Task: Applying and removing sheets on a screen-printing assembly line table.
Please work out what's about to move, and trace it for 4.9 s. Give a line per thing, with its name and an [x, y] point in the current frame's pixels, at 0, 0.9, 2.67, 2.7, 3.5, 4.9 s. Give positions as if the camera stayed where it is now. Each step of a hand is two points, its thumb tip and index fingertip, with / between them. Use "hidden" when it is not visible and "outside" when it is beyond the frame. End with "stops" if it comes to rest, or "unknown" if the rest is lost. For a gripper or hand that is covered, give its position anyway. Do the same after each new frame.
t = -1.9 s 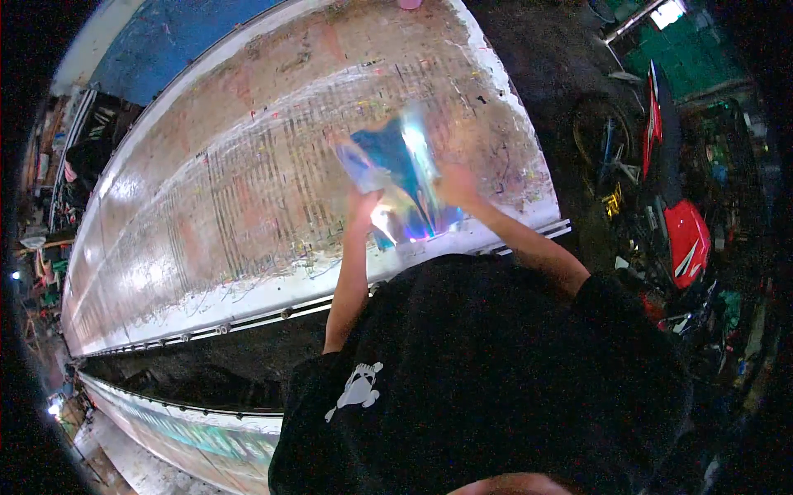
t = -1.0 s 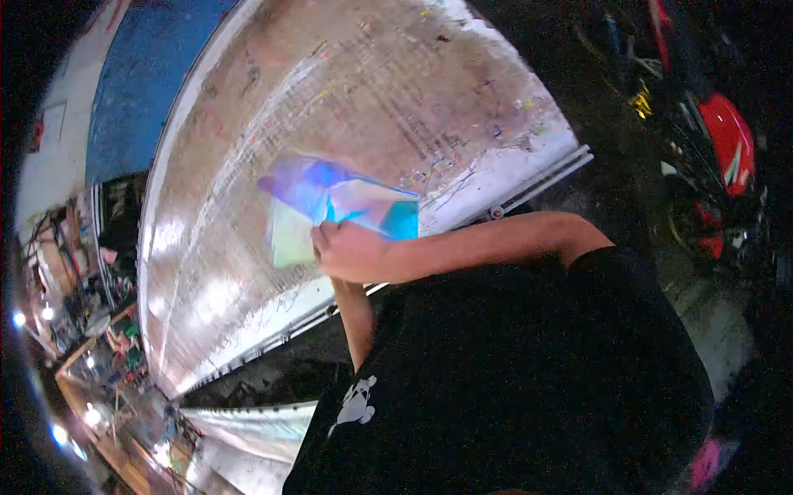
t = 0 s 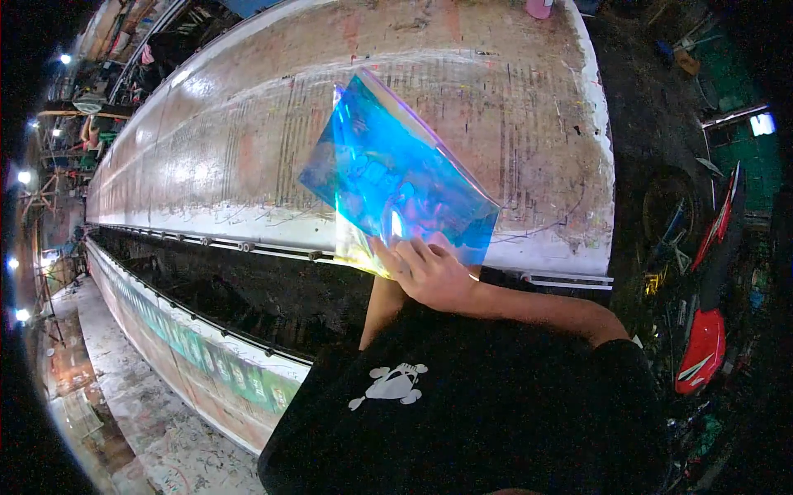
stack of iridescent printed sheets: [396, 183] [469, 179] [481, 98] [487, 101] [480, 134] [480, 150]
left hand: [405, 224]/[392, 210] [413, 181]/[399, 172] [438, 129]/[423, 117] [441, 130]/[426, 118] [434, 133]/[421, 124] [455, 132]/[461, 121]
right hand: [408, 269]/[384, 243] [506, 187]/[509, 177] [515, 135]/[527, 126] [515, 139]/[528, 131] [519, 144]/[526, 137] [507, 163]/[517, 155]

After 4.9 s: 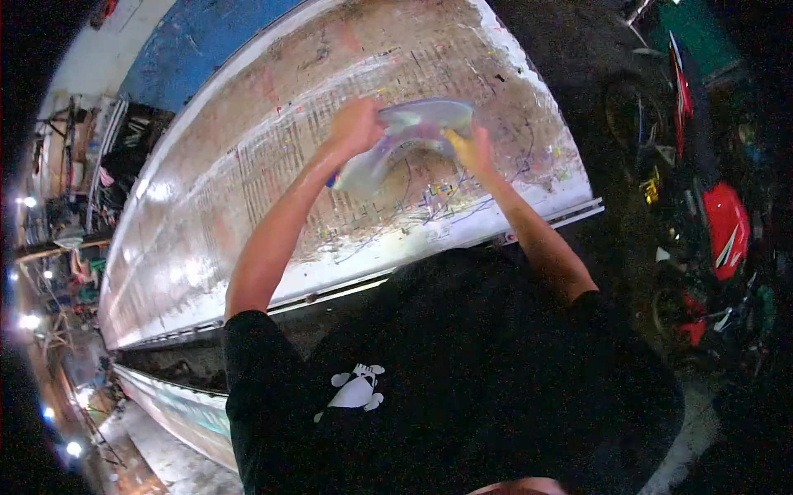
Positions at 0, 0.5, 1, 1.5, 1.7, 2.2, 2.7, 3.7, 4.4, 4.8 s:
stack of iridescent printed sheets: [406, 134] [391, 105] [361, 116] [314, 18] [316, 28] [303, 26] [303, 26] hidden hidden hidden
left hand: [381, 129]/[382, 117] [331, 122]/[329, 126] [338, 167]/[333, 153] [289, 33]/[286, 33] [300, 41]/[298, 44] [327, 88]/[308, 89] [314, 244]/[330, 223] [570, 369]/[582, 361] [585, 362]/[598, 351] [570, 394]/[573, 388]
right hand: [446, 136]/[454, 126] [440, 129]/[438, 130] [417, 122]/[418, 125] [344, 9]/[347, 11] [345, 14]/[353, 16] [381, 86]/[385, 82] [297, 231]/[275, 224] [456, 395]/[454, 397] [498, 393]/[496, 393] [533, 392]/[539, 381]

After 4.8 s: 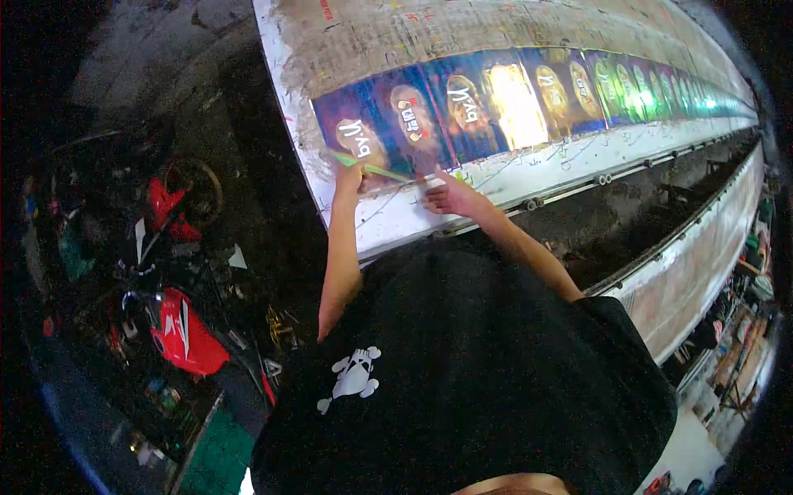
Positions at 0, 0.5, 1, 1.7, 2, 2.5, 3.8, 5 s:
holographic by.U printed sheet: [382, 127] [380, 116] [457, 84] [440, 110] [452, 112] [466, 112] [462, 108] [523, 95]
holographic by.U printed sheet: [486, 104] [486, 104] [486, 104] [486, 104] [486, 104] [486, 104] [477, 99] [551, 93]
left hand: [371, 156]/[369, 164] [370, 138]/[369, 150] [457, 141]/[450, 146] [435, 159]/[411, 162] [454, 158]/[431, 163] [453, 150]/[435, 160] [457, 137]/[457, 150] [531, 126]/[528, 135]
right hand: [437, 174]/[430, 188] [446, 125]/[441, 131] [536, 114]/[533, 117] [529, 134]/[533, 138] [531, 150]/[527, 153] [520, 145]/[516, 144] [509, 135]/[502, 141] [596, 124]/[595, 126]

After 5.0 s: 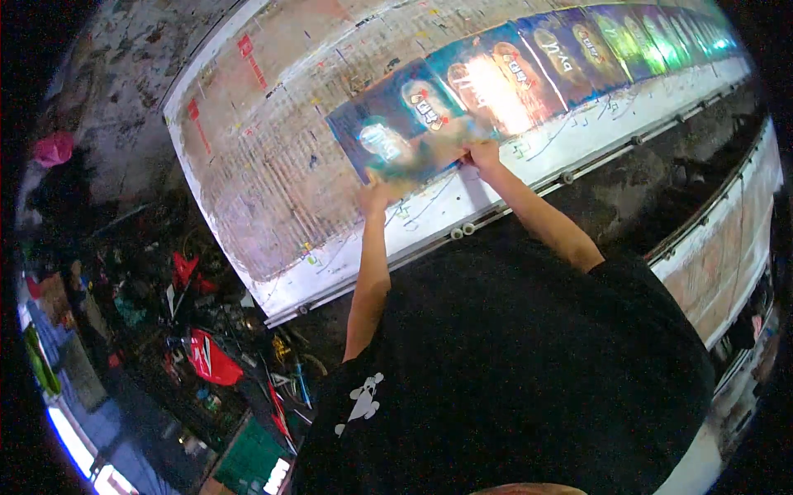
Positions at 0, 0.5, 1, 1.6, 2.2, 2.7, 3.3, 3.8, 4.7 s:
holographic by.U printed sheet: [403, 129] [400, 133] [397, 122] [464, 48] [483, 82] [486, 84] [514, 66] outside [560, 53]
holographic by.U printed sheet: [403, 129] [408, 100] [388, 109] outside outside [554, 36] [674, 23] hidden [681, 35]
holographic by.U printed sheet: [399, 121] [399, 121] [397, 122] [462, 50] [486, 80] [488, 83] [516, 66] outside [563, 52]
holographic by.U printed sheet: [496, 84] [496, 84] [496, 84] [496, 84] [496, 84] [486, 84] [513, 67] outside [559, 53]
left hand: [385, 179]/[387, 188] [377, 185]/[368, 199] [383, 163]/[381, 164] [474, 6]/[463, 24] [469, 127]/[456, 138] [466, 132]/[465, 136] [527, 55]/[516, 68] outside [548, 91]/[548, 97]
right hand: [466, 143]/[466, 146] [467, 147]/[473, 148] [466, 132]/[472, 133] [484, 82]/[470, 85] [542, 87]/[544, 66] [544, 97]/[549, 92] [537, 90]/[534, 88] [599, 1]/outside [601, 77]/[600, 70]

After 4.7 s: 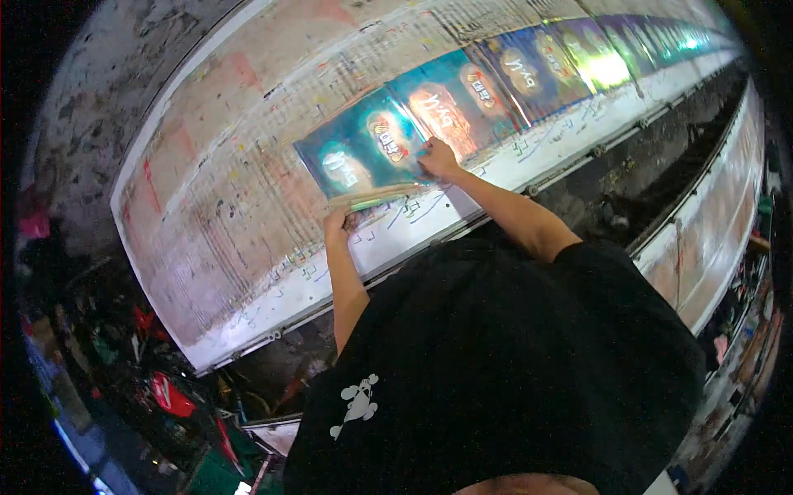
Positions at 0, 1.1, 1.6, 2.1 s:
holographic by.U printed sheet: [363, 151] [461, 64] [443, 112] [446, 107]
holographic by.U printed sheet: [363, 151] [461, 64] [443, 112] [446, 107]
holographic by.U printed sheet: [363, 151] [461, 64] [443, 112] [446, 107]
holographic by.U printed sheet: [363, 151] [469, 60] [449, 108] [450, 104]
holographic by.U printed sheet: [363, 151] [455, 67] [440, 114] [443, 109]
left hand: [347, 202]/[347, 208] [425, 105]/[430, 119] [428, 160]/[417, 171] [429, 149]/[433, 157]
right hand: [422, 160]/[425, 150] [507, 82]/[497, 77] [507, 125]/[512, 127] [506, 117]/[512, 114]

